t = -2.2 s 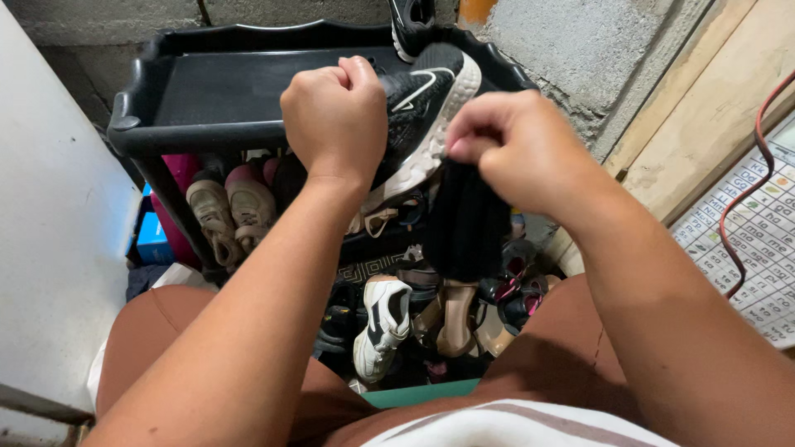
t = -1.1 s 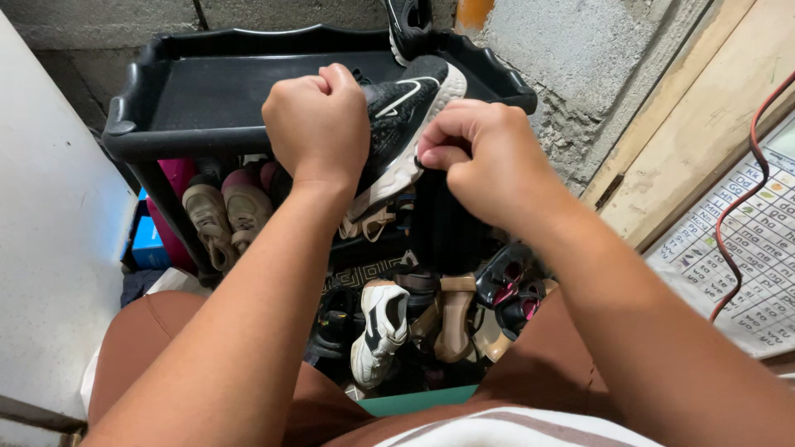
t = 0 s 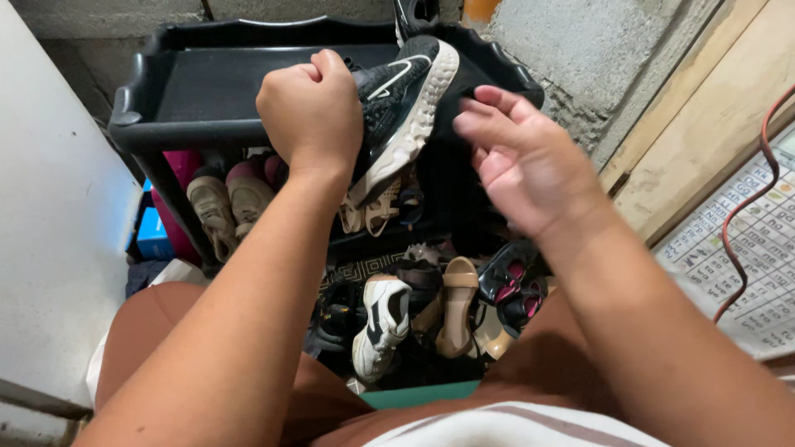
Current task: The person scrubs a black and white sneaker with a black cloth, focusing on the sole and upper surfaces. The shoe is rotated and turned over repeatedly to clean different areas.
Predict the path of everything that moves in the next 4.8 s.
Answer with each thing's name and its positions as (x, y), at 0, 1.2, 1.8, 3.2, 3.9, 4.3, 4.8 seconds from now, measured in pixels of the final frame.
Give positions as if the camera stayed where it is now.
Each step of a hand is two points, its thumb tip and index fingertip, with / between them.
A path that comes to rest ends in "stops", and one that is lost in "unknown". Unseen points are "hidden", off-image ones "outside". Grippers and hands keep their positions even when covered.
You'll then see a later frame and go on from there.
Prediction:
black sneaker with white sole: (393, 117) (397, 96) (400, 121) (414, 125) (410, 136) (401, 127) (383, 120)
black cloth: (457, 168) (449, 192) (431, 202) (465, 187) (463, 196) (444, 225) (417, 188)
left hand: (320, 54)/(343, 110) (312, 41)/(339, 87) (331, 61)/(358, 111) (354, 51)/(366, 109) (354, 63)/(365, 118) (336, 64)/(353, 114) (312, 61)/(341, 104)
right hand: (475, 121)/(481, 93) (470, 115)/(509, 76) (444, 138)/(477, 102) (457, 98)/(462, 95) (452, 110)/(456, 104) (426, 147)/(428, 140) (361, 199)/(395, 121)

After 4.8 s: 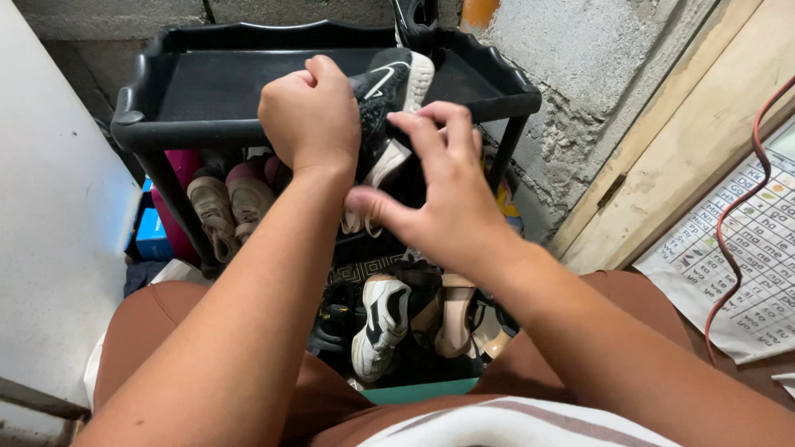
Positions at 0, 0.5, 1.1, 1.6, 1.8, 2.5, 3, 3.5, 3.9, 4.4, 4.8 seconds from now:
black sneaker with white sole: (383, 118) (392, 110) (383, 123) (371, 150) (375, 150) (393, 149) (395, 144) (392, 140) (403, 148) (407, 133) (415, 131)
black cloth: (416, 184) (431, 178) (434, 206) (442, 165) (442, 146) (450, 181) (452, 198) (454, 211) (467, 180) (467, 184) (473, 177)
left hand: (313, 60)/(342, 103) (369, 38)/(344, 85) (387, 91)/(364, 117) (375, 125)/(337, 119) (395, 115)/(364, 132) (394, 74)/(381, 117) (385, 83)/(365, 121) (385, 82)/(365, 121) (402, 85)/(385, 118) (382, 83)/(376, 121) (394, 78)/(383, 118)
right hand: (361, 194)/(395, 118) (394, 188)/(407, 111) (416, 159)/(421, 144) (463, 94)/(467, 82) (439, 80)/(457, 66) (426, 95)/(434, 83) (416, 131)/(420, 124) (415, 145)/(417, 138) (451, 92)/(456, 90) (449, 121)/(449, 112) (452, 91)/(452, 84)

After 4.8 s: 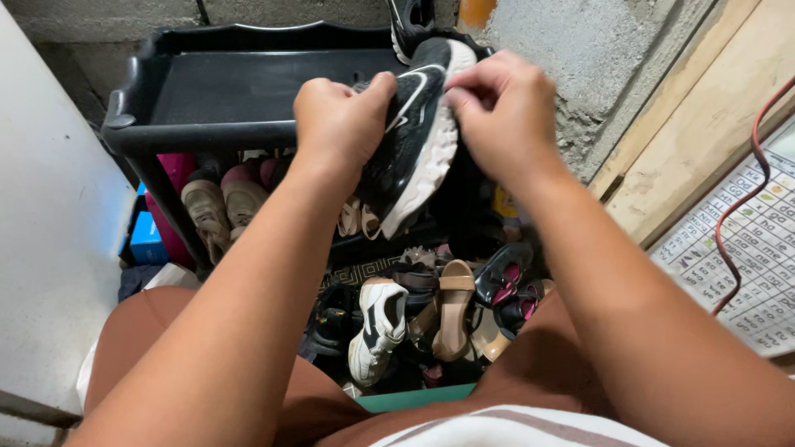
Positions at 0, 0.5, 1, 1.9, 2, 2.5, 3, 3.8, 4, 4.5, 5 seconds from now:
black cloth: (470, 180) (471, 170) (477, 159) (444, 171) (444, 170) (446, 170) (449, 170) (455, 166) (460, 173) (457, 167) (458, 165)
left hand: (389, 80)/(377, 120) (394, 90)/(374, 128) (407, 92)/(376, 130) (398, 93)/(362, 123) (400, 87)/(363, 116) (399, 92)/(365, 122) (403, 94)/(366, 121) (403, 93)/(366, 120) (408, 94)/(367, 119) (408, 91)/(366, 113) (410, 101)/(366, 121)
right hand: (447, 93)/(448, 86) (473, 69)/(476, 65) (479, 85)/(475, 102) (432, 98)/(466, 82) (438, 94)/(445, 105) (432, 95)/(433, 127) (437, 95)/(438, 131) (451, 86)/(439, 122) (444, 91)/(451, 127) (458, 82)/(453, 126) (462, 85)/(464, 130)

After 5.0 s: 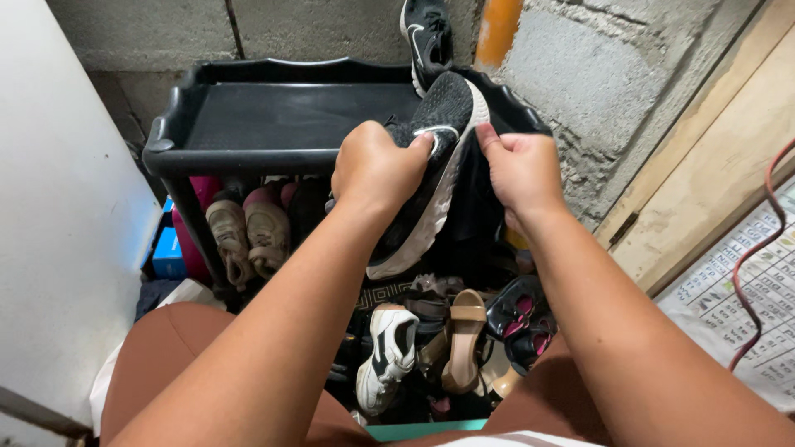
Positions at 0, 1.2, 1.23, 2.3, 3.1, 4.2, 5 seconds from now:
black sneaker with white sole: (432, 171) (427, 183) (427, 183) (442, 189) (441, 190) (431, 187) (439, 191)
black cloth: (475, 199) (476, 196) (476, 195) (487, 210) (496, 216) (501, 207) (521, 213)
left hand: (431, 138)/(389, 155) (432, 145)/(384, 151) (431, 144)/(384, 151) (452, 153)/(411, 162) (459, 164)/(409, 164) (443, 160)/(399, 165) (451, 163)/(403, 165)
right hand: (480, 125)/(481, 166) (489, 136)/(468, 118) (487, 139)/(469, 117) (506, 135)/(487, 150) (523, 132)/(508, 131) (520, 126)/(501, 136) (533, 114)/(520, 127)

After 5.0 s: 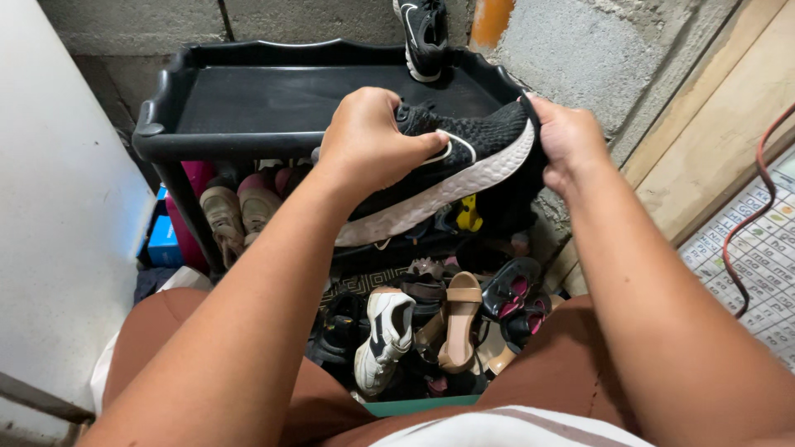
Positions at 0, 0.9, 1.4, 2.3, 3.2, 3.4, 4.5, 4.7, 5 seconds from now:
black sneaker with white sole: (432, 169) (433, 169) (430, 154) (421, 160) (412, 187) (417, 185) (426, 183) (432, 178) (438, 181)
black cloth: (515, 192) (497, 192) (484, 175) (470, 185) (488, 195) (476, 203) (473, 216) (481, 205) (486, 214)
left hand: (444, 140)/(396, 143) (433, 134)/(389, 125) (428, 120)/(389, 128) (415, 122)/(377, 135) (407, 153)/(386, 161) (427, 144)/(391, 159) (435, 140)/(397, 152) (442, 137)/(398, 151) (443, 137)/(401, 153)
right hand: (527, 91)/(514, 105) (508, 114)/(494, 117) (501, 95)/(485, 104) (486, 99)/(469, 115) (494, 120)/(485, 130) (466, 133)/(470, 135) (452, 145)/(474, 153) (466, 134)/(487, 142) (471, 135)/(494, 144)

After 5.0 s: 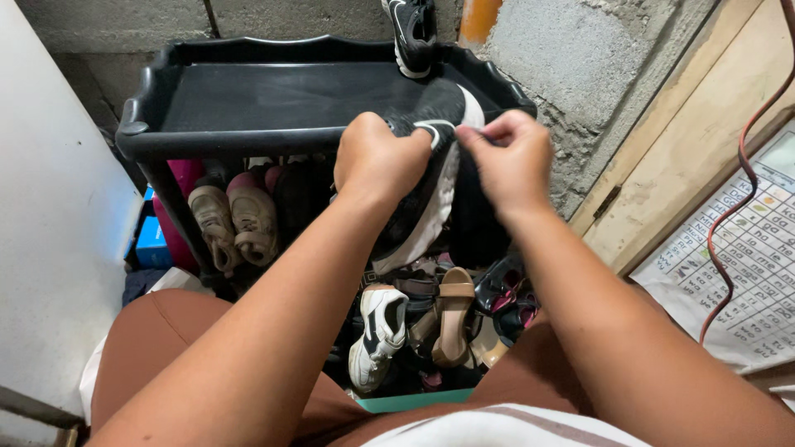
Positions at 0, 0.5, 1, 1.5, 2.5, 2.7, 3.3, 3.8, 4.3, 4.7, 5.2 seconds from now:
black sneaker with white sole: (426, 176) (428, 168) (417, 158) (413, 148) (403, 135) (402, 139) (407, 145) (411, 146) (409, 143) (412, 152) (416, 156)
black cloth: (476, 209) (492, 192) (466, 199) (466, 205) (469, 219) (465, 209) (466, 230) (468, 231) (470, 226) (464, 210) (462, 207)
left hand: (430, 132)/(389, 149) (427, 128)/(388, 141) (408, 122)/(391, 154) (394, 107)/(388, 132) (382, 109)/(370, 132) (380, 107)/(373, 131) (385, 114)/(374, 137) (387, 114)/(372, 137) (386, 113)/(374, 136) (394, 116)/(384, 148) (399, 117)/(385, 145)
right hand: (459, 130)/(482, 139) (483, 109)/(513, 125) (441, 119)/(471, 133) (434, 127)/(468, 135) (424, 146)/(455, 150) (421, 143)/(455, 147) (420, 163)/(452, 161) (422, 160)/(455, 158) (425, 159)/(462, 162) (427, 137)/(463, 149) (428, 123)/(464, 141)

